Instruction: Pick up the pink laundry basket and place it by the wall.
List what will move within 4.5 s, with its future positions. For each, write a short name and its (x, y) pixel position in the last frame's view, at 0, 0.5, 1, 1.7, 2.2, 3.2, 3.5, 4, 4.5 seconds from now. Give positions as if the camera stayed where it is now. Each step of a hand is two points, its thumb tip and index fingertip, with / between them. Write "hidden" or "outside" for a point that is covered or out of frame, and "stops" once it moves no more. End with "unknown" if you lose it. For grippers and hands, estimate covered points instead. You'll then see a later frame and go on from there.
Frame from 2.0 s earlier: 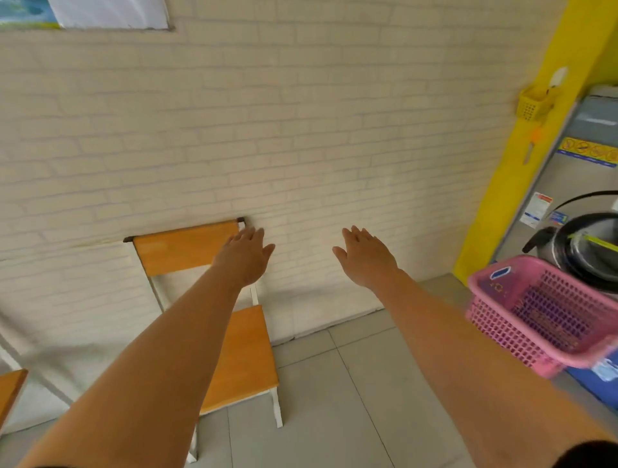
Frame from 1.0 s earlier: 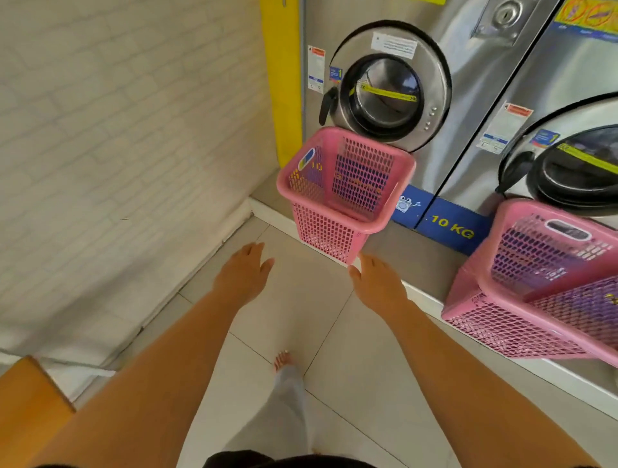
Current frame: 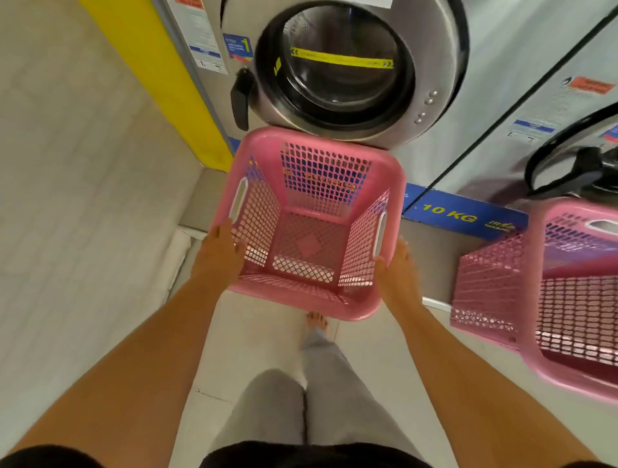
pink laundry basket: (309, 227) (309, 221) (303, 223) (252, 270) (179, 374) outside outside outside (112, 467)
left hand: (241, 239)/(230, 223) (242, 202)/(227, 177) (233, 197)/(234, 168) (139, 272)/(126, 240) outside outside outside outside outside
right hand: (380, 258)/(399, 240) (377, 230)/(400, 199) (381, 235)/(396, 202) (342, 239)/(343, 197) (230, 292)/(218, 259) (85, 442)/(45, 427) (104, 420)/(73, 408) (111, 414)/(85, 402) (95, 450)/(77, 425)

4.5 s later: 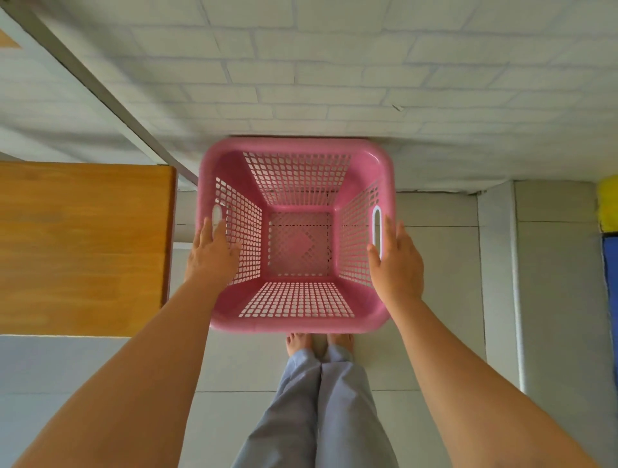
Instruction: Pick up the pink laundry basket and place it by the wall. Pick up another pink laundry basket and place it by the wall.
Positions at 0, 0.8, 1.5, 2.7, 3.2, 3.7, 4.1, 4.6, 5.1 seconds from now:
left hand: (237, 240)/(220, 218) (456, 413)/(450, 367) outside outside outside outside outside unknown
right hand: (373, 245)/(390, 215) outside outside outside outside outside outside unknown

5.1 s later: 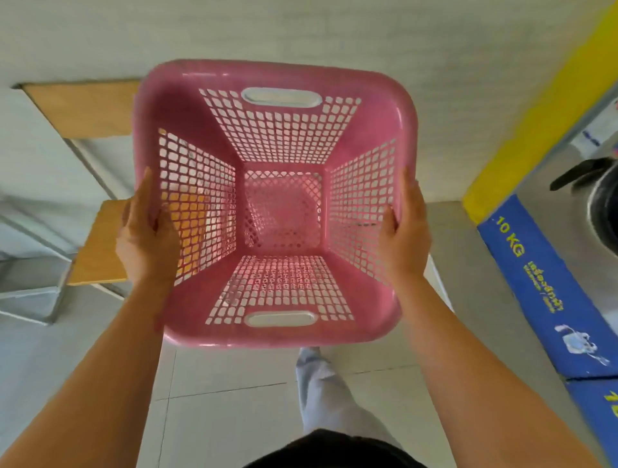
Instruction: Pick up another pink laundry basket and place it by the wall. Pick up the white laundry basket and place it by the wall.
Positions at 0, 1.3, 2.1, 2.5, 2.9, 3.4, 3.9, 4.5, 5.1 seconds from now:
pink laundry basket: (280, 205) (275, 218) (274, 226) stops
left hand: (162, 211)/(144, 173) (222, 209)/(223, 193) (245, 207)/(237, 202) (263, 213)/(260, 203) (315, 251)/(318, 239) (480, 433)/(488, 409) outside outside outside
right hand: (392, 207)/(412, 167) (318, 203)/(321, 184) (319, 206)/(328, 195) (352, 237)/(367, 226) (411, 334)/(427, 332) outside outside unknown

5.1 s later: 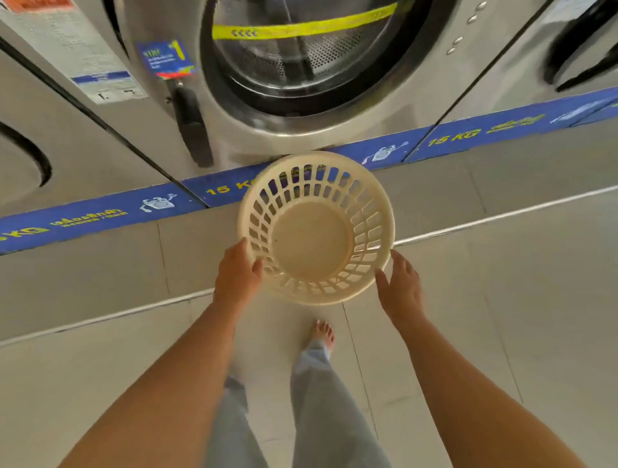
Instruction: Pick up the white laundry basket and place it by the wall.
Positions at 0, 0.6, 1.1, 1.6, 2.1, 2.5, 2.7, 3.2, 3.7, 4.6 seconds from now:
round white laundry basket: (315, 230) (317, 231) (303, 251) (204, 362) outside outside outside outside outside outside
left hand: (260, 258)/(246, 242) (255, 241)/(240, 216) (229, 262)/(223, 235) (70, 433)/(52, 398) outside outside outside outside outside outside
right hand: (378, 269)/(393, 252) (383, 221)/(389, 195) (380, 235)/(376, 210) (303, 321)/(284, 287) outside outside outside outside outside outside

